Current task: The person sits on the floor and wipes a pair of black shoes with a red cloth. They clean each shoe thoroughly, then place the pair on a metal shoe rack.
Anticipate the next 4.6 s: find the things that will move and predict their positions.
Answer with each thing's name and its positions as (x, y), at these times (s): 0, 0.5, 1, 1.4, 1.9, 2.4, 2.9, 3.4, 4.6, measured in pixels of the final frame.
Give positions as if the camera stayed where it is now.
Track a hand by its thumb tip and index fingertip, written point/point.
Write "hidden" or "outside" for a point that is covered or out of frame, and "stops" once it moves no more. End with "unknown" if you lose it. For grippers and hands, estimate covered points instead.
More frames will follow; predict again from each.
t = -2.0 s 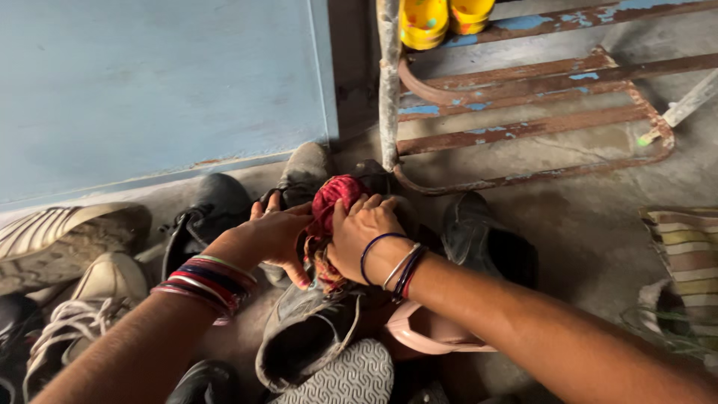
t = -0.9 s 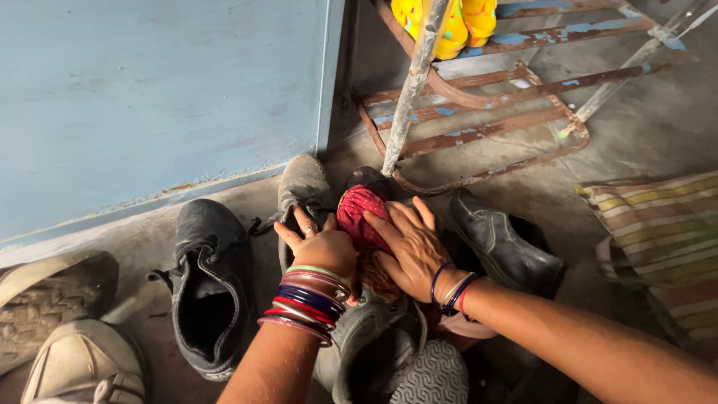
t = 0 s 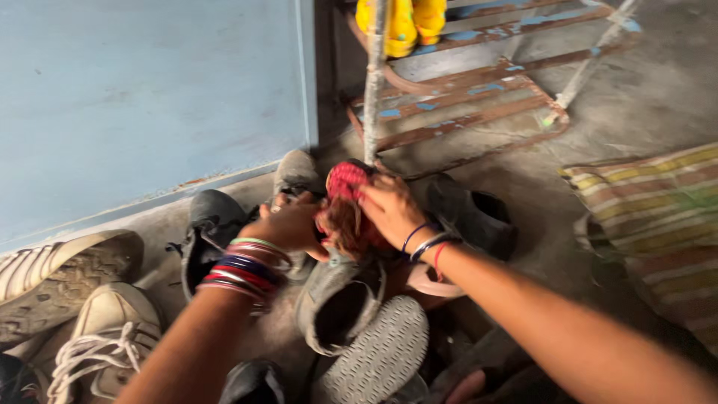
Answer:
red patterned cloth: (348, 204) (518, 210) (492, 251) (564, 227) (666, 189) (615, 204) (487, 264) (405, 255) (358, 276)
black leather slip-on shoe: (471, 219) (471, 219) (449, 221) (505, 209) (590, 175) (536, 174) (418, 215) (413, 205) (438, 213)
dusty grey lace-up sneaker: (340, 286) (347, 273) (350, 257) (325, 275) (471, 213) (522, 212) stops
left hand: (326, 264)/(332, 208) (350, 275)/(357, 214) (332, 281)/(366, 221) (311, 219)/(339, 210) (457, 172)/(452, 162) (424, 183)/(421, 174) (365, 211)/(358, 189) (305, 278)/(300, 205) (255, 341)/(275, 246)
right hand: (361, 199)/(359, 189) (510, 139)/(516, 167) (467, 238)/(461, 199) (536, 209)/(521, 170) (637, 161)/(639, 120) (585, 185)/(573, 143) (453, 245)/(439, 222) (370, 232)/(364, 204) (339, 274)/(329, 257)

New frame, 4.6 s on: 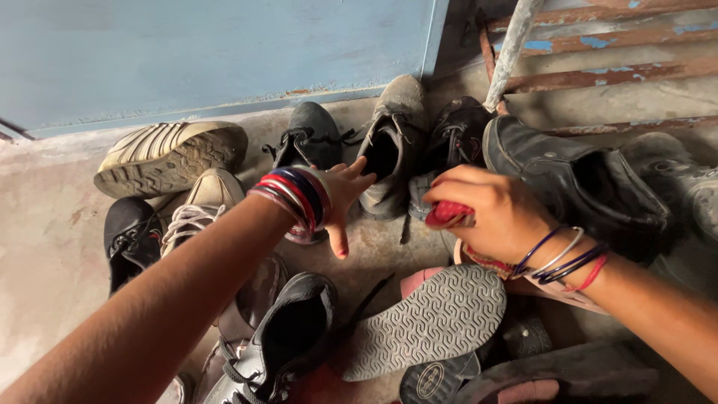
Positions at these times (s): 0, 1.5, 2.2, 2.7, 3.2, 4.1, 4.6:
red patterned cloth: (460, 230) (573, 360) (643, 386) (684, 316) (551, 300) (643, 259) (646, 249)
black leather slip-on shoe: hidden outside outside (597, 353) (493, 229) (434, 224) (455, 210)
black leather slip-on shoe: (572, 185) (572, 185) (572, 185) (572, 185) (572, 185) (572, 185) (612, 199)
left hand: (339, 258)/(375, 174) (330, 229)/(337, 206) (438, 234)/(446, 204) (436, 193)/(440, 167) (440, 124)/(438, 118) (420, 173)/(410, 194) (451, 135)/(458, 147)
right hand: (439, 222)/(433, 201) (594, 397)/(563, 360) outside (695, 317)/(682, 304) (529, 233)/(554, 249) (663, 233)/(647, 201) (672, 196)/(674, 166)

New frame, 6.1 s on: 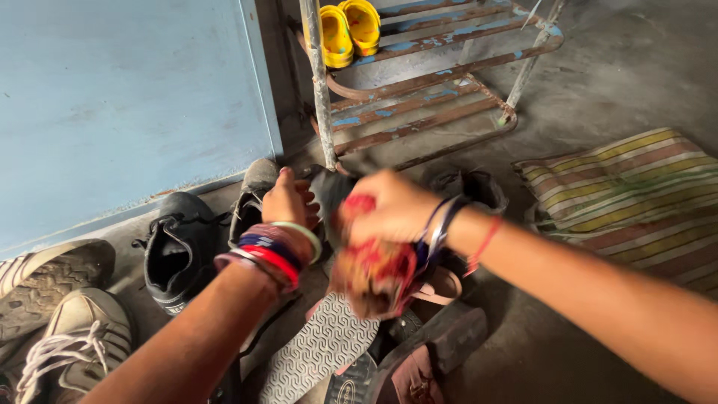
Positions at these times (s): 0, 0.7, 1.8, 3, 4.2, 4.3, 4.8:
red patterned cloth: (374, 264) (437, 175) (390, 212) outside outside outside outside
black leather slip-on shoe: (333, 213) (343, 245) (328, 163) (155, 24) (155, 50) (150, 38) (205, 35)
left hand: (284, 170)/(311, 181) (321, 206)/(337, 231) (271, 164)/(317, 147) outside outside outside outside
right hand: (350, 237)/(354, 222) (459, 109)/(459, 105) (387, 228)/(382, 216) outside outside outside outside

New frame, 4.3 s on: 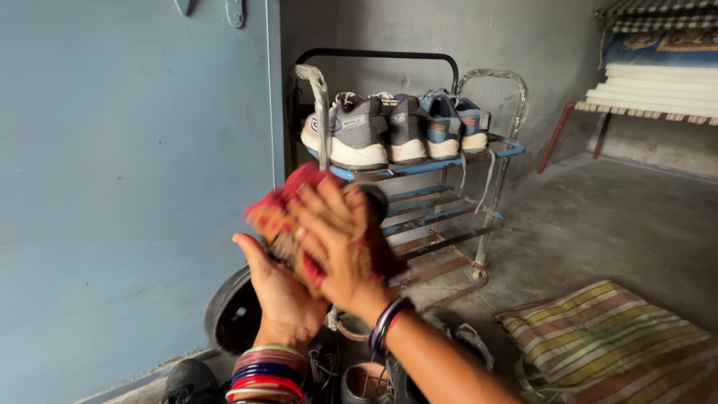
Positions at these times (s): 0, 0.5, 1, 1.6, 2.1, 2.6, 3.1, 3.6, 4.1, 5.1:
red patterned cloth: (309, 219) (379, 203) (372, 226) (333, 255) (295, 286) (270, 288) (356, 235) (375, 221) (339, 194) (332, 201)
black leather slip-on shoe: (280, 275) (311, 273) (304, 287) (301, 285) (269, 294) (295, 279) (259, 277) (277, 272) (311, 261) (260, 286)
left hand: (234, 234)/(300, 197) (277, 233)/(350, 213) (368, 283)/(376, 277) (350, 294)/(357, 282) (351, 289)/(358, 272) (353, 277)/(361, 271) (327, 258)/(331, 255) (343, 246)/(351, 247) (270, 225)/(317, 200) (270, 232)/(315, 210)
right hand: (302, 230)/(293, 198) (360, 194)/(356, 181) (378, 211)/(375, 204) (318, 240)/(316, 234) (284, 282)/(278, 271) (259, 282)/(263, 275) (347, 207)/(348, 194) (369, 193)/(370, 179) (323, 218)/(315, 201) (325, 214)/(318, 208)

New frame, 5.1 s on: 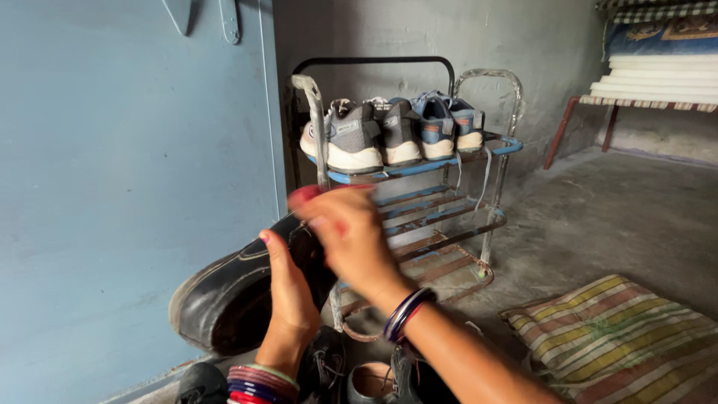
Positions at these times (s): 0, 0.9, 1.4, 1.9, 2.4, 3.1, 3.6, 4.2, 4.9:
red patterned cloth: (320, 202) (330, 188) (332, 201) (303, 195) (339, 167) (373, 229) (287, 213) (286, 201) (299, 192)
black leather slip-on shoe: (256, 286) (294, 258) (285, 217) (279, 212) (311, 243) (278, 217) (253, 258) (276, 273) (267, 287)
left hand: (262, 233)/(308, 211) (229, 240)/(303, 206) (208, 246)/(270, 208) (248, 217)/(288, 197) (282, 230)/(316, 214) (232, 216)/(269, 199) (217, 217)/(284, 193) (259, 221)/(317, 201) (266, 229)/(319, 208)
right hand: (314, 215)/(307, 209) (340, 204)/(329, 185) (317, 214)/(338, 178) (300, 237)/(299, 211) (341, 179)/(342, 157) (372, 218)/(370, 203) (286, 250)/(282, 226) (301, 226)/(283, 210) (322, 222)/(299, 200)

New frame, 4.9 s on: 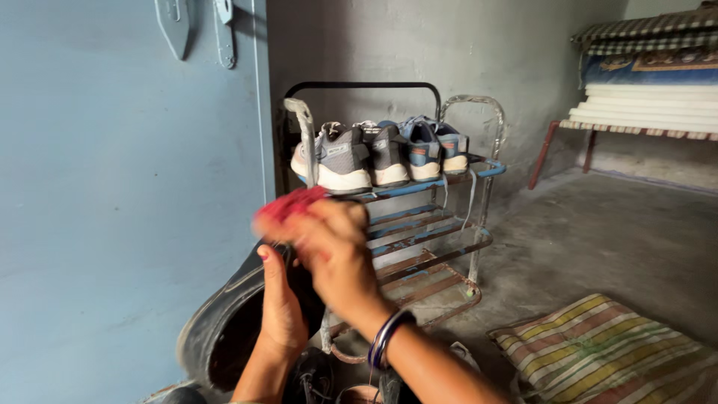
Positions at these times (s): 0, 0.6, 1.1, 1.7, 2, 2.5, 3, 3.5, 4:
red patterned cloth: (292, 210) (300, 191) (278, 213) (284, 221) (328, 175) (267, 239) (297, 204) (328, 183) (291, 271)
black leather slip-on shoe: (258, 303) (242, 291) (254, 293) (271, 258) (294, 247) (264, 230) (286, 265) (308, 248) (260, 234)
left hand: (259, 246)/(311, 224) (301, 253)/(312, 290) (269, 252)/(313, 236) (188, 260)/(259, 223) (290, 248)/(306, 220) (204, 236)/(257, 208) (230, 251)/(294, 220) (243, 263)/(293, 234) (198, 268)/(253, 225)
right hand: (314, 239)/(292, 218) (315, 205)/(300, 204) (289, 233)/(277, 217) (291, 253)/(282, 233) (337, 186)/(337, 167) (266, 273)/(254, 257) (299, 229)/(291, 217) (338, 194)/(339, 177) (295, 295)/(297, 272)

